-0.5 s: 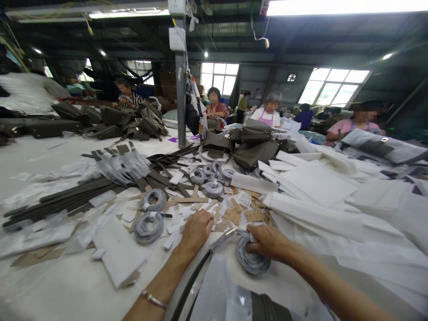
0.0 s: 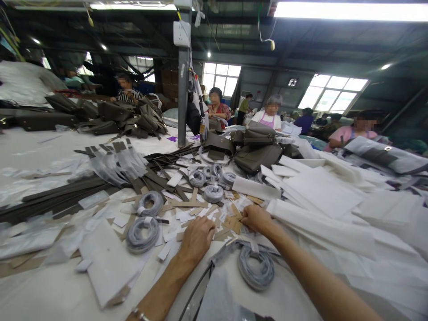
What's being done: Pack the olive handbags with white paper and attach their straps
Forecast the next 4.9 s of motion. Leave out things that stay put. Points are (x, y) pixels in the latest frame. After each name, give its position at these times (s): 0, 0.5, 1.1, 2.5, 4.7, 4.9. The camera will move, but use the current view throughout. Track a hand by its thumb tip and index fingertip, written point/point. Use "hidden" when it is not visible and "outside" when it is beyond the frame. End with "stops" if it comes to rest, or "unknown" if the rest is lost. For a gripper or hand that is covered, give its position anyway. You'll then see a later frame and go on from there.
brown cardboard hang tag: hidden hidden (231, 226) (208, 244) hidden (292, 303)
left hand: (212, 229)/(214, 232) (213, 230)/(216, 232) (213, 229)/(218, 230) (221, 221)/(223, 227) unknown
right hand: (246, 221)/(245, 220) (244, 216)/(243, 215) (246, 198)/(244, 203) (218, 219)/(227, 224) unknown

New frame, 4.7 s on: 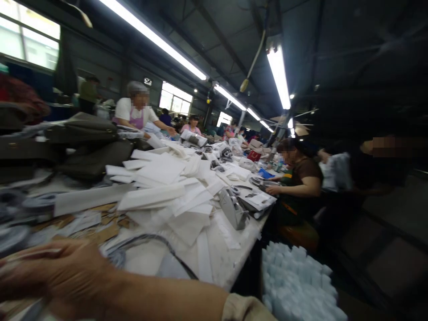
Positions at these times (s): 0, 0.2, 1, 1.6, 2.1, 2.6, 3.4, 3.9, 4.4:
olive handbag wrapped in white paper: (167, 270) (167, 270) outside outside outside outside outside stops
brown cardboard hang tag: hidden (81, 287) (104, 304) (86, 316) (93, 303) outside outside hidden hidden

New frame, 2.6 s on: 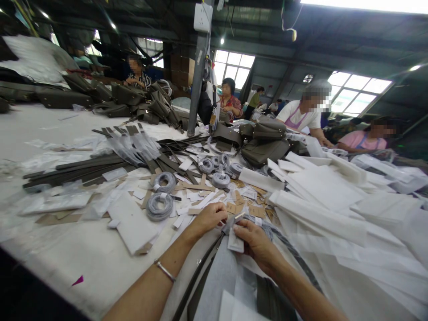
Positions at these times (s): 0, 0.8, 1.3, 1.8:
brown cardboard hang tag: (236, 239) (226, 222) hidden hidden
right hand: (231, 226)/(233, 226) (220, 219)/(227, 228) (224, 214)/(227, 224) (228, 212)/(229, 219)

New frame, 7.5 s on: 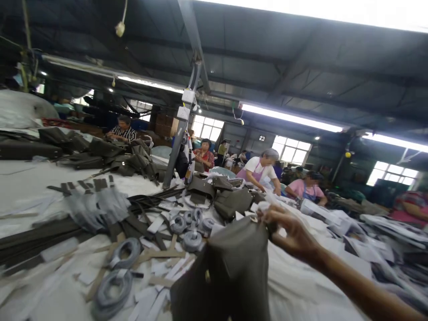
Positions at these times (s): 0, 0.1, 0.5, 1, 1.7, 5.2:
olive handbag with gold clasp: (226, 275) outside outside outside outside outside
right hand: (268, 231)/(270, 233) (285, 294)/(288, 299) outside outside outside (293, 310)/(283, 295)

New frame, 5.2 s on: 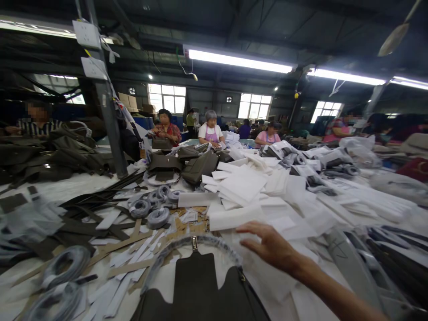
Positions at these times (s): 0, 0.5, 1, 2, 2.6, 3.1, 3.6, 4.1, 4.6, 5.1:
olive handbag with gold clasp: (197, 299) (197, 299) outside outside stops
white wrapping paper sheet: hidden (272, 224) (240, 265) outside outside outside outside outside outside outside
long folded white paper: (244, 217) (244, 217) (244, 217) (244, 217) (244, 217) (244, 217) (235, 222) (245, 237) stops
right hand: (242, 242)/(236, 233) (248, 197)/(248, 198) outside outside outside (222, 263)/(218, 261) (233, 218)/(225, 210) (219, 259)/(212, 249) (194, 318)/outside (201, 290)/(198, 298)

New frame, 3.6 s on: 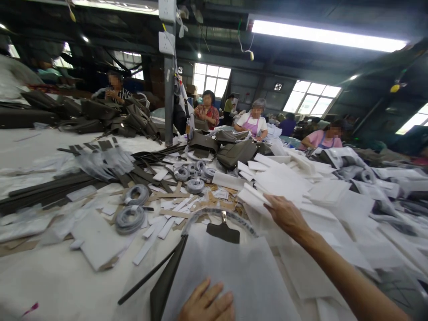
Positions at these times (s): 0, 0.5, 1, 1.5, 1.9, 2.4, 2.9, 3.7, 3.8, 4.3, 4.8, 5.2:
olive handbag with gold clasp: (221, 276) (221, 276) (221, 276) (221, 276) (221, 276) (221, 284) (222, 301) (222, 299) (222, 299) (221, 301) (222, 295) (223, 307)
white wrapping paper sheet: (227, 278) (228, 283) (227, 280) (228, 290) (227, 291) (225, 292) (226, 309) (233, 313) stops
long folded white paper: (271, 210) (288, 226) stops
left hand: (228, 317)/(232, 309) outside/(235, 310) (224, 293)/(230, 289) (221, 262)/(222, 251) (220, 254)/(216, 256) (218, 249)/(214, 254) (199, 253)/(207, 245) (211, 307)/(231, 310) (214, 308)/(233, 313) outside/(235, 312) outside/(234, 318) outside
right hand: (268, 207)/(261, 197) (253, 234)/(247, 224) (219, 267)/(216, 270) (228, 251)/(224, 255) (228, 247)/(231, 259) (231, 242)/(234, 225) (239, 252)/(235, 264) (223, 269)/(231, 275) (223, 269)/(232, 275) (223, 269)/(231, 276) (225, 266)/(227, 273) (235, 306)/(224, 309)

